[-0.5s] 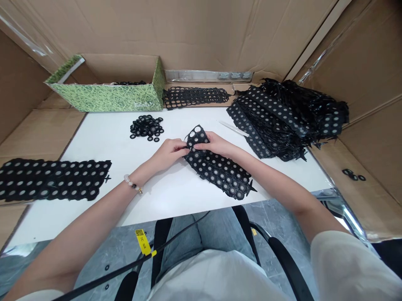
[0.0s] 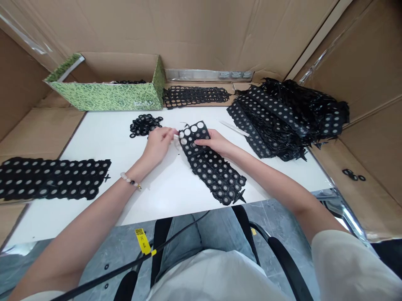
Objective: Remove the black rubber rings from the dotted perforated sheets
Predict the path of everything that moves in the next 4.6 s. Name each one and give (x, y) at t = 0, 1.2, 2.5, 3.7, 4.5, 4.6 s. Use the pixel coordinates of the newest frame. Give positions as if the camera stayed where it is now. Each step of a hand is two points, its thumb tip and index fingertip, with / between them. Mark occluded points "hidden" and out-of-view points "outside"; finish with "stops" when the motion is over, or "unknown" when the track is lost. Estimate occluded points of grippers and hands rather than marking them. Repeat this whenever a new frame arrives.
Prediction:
black perforated rubber sheet: (210, 165) (213, 170) (209, 167) (208, 170) (209, 173) (209, 173)
left hand: (171, 129)/(172, 138) (192, 150)/(179, 155) (149, 119)/(157, 131) (151, 119)/(156, 126) (188, 145)/(180, 154) (187, 144)/(179, 154)
right hand: (194, 144)/(195, 140) (195, 155)/(191, 151) (194, 155)/(191, 150) (190, 147)/(192, 149) (188, 151)/(190, 154) (188, 150)/(193, 154)

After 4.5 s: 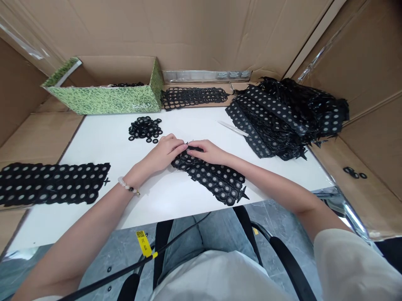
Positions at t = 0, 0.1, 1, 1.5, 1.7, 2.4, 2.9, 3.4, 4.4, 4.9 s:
black perforated rubber sheet: (209, 174) (209, 174) (211, 172) (203, 167) (203, 167) (206, 169) (206, 167) (205, 168) (209, 170) (210, 170)
left hand: (188, 146)/(179, 156) (186, 145)/(178, 155) (191, 150)/(180, 153) (155, 125)/(155, 135) (157, 128)/(152, 138) (153, 125)/(154, 135) (163, 135)/(159, 137) (167, 136)/(168, 133) (155, 131)/(151, 139) (183, 153)/(177, 156)
right hand: (187, 153)/(189, 156) (187, 152)/(192, 156) (189, 151)/(198, 155) (190, 149)/(193, 152) (189, 153)/(191, 153) (190, 152)/(192, 150) stops

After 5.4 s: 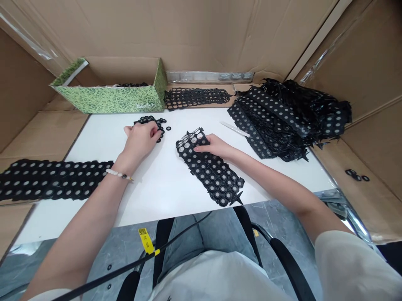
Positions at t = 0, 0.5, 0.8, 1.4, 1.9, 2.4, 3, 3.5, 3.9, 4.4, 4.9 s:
black perforated rubber sheet: (210, 170) (212, 169) (212, 168) (211, 171) (210, 171) (208, 166) (208, 165) stops
left hand: (159, 131)/(156, 134) (191, 158)/(181, 159) (190, 158)/(182, 158) (191, 155)/(185, 161) (191, 152)/(184, 159) (191, 149)/(181, 153) (191, 149)/(180, 153) (190, 151)/(187, 152) (190, 150)/(188, 151) (177, 134)/(171, 127) (189, 150)/(184, 151)
right hand: (193, 151)/(193, 147) (193, 151)/(191, 146) (193, 156)/(190, 146) (194, 155)/(190, 145) (192, 158)/(193, 143) (192, 155)/(196, 140) (192, 152)/(197, 139) (194, 148)/(198, 136) (195, 148)/(196, 137) stops

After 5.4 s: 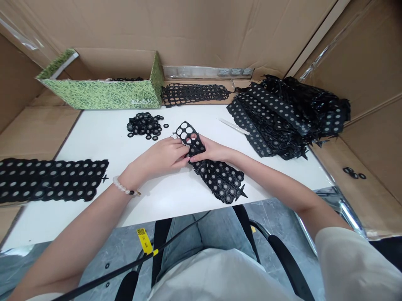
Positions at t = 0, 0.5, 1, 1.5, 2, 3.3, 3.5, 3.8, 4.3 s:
black perforated rubber sheet: (212, 170) (213, 170) (213, 169) (206, 165) (209, 169) (203, 168) stops
left hand: (188, 157)/(181, 162) (186, 155)/(183, 163) (186, 147)/(179, 158) (159, 123)/(156, 126) (188, 144)/(178, 154) (170, 128)/(169, 140) (149, 119)/(150, 118) (173, 131)/(170, 134) (187, 144)/(180, 154)
right hand: (190, 163)/(188, 142) (189, 165)/(187, 144) (190, 160)/(190, 142) (192, 152)/(187, 141) (191, 151)/(189, 139) (188, 151)/(190, 151) (191, 150)/(189, 151) (192, 148)/(195, 154) (189, 155)/(195, 158)

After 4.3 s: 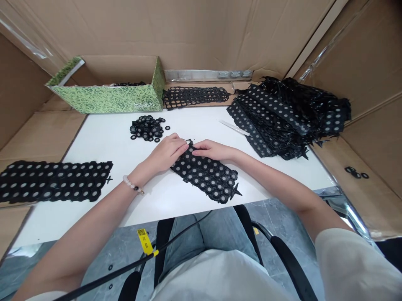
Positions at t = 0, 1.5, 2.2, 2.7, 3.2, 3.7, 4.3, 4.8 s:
black perforated rubber sheet: (203, 171) (197, 163) (197, 163) (201, 164) (207, 168) stops
left hand: (188, 145)/(181, 155) (170, 130)/(166, 134) (160, 123)/(158, 126) (184, 151)/(178, 153) (190, 161)/(184, 156) (191, 153)/(187, 158) (187, 148)/(183, 156) (189, 153)/(187, 154)
right hand: (190, 156)/(196, 158) (190, 152)/(192, 152) (191, 152)/(192, 151) (193, 150)/(193, 150) (192, 158)/(193, 151) (194, 156)/(191, 142) stops

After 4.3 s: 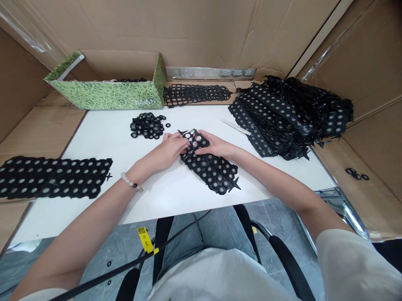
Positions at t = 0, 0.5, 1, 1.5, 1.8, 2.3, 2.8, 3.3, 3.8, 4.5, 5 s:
black perforated rubber sheet: (208, 166) (208, 166) (204, 159) (204, 162) (204, 162) (202, 160) (203, 160) (201, 157) (200, 157) (202, 159) (204, 162)
small black rubber ring: hidden hidden hidden (185, 128) (185, 128) (185, 128) (185, 128) (184, 122) (183, 117) (170, 115) (170, 115)
left hand: (188, 146)/(184, 155) (189, 151)/(188, 152) (159, 123)/(160, 122) (190, 151)/(176, 152) (185, 142)/(177, 153) (169, 126)/(168, 125) (192, 153)/(182, 151) (187, 150)/(185, 149) (188, 150)/(187, 149) (186, 151)/(187, 151) (190, 151)/(190, 148)
right hand: (195, 153)/(193, 139) (195, 153)/(193, 140) (195, 149)/(194, 137) (192, 149)/(191, 139) (192, 150)/(194, 143) (193, 146)/(194, 141) (195, 149)/(193, 138) (238, 129)/(235, 127) (214, 122)/(212, 116) (196, 145)/(204, 146) (196, 150)/(194, 146)

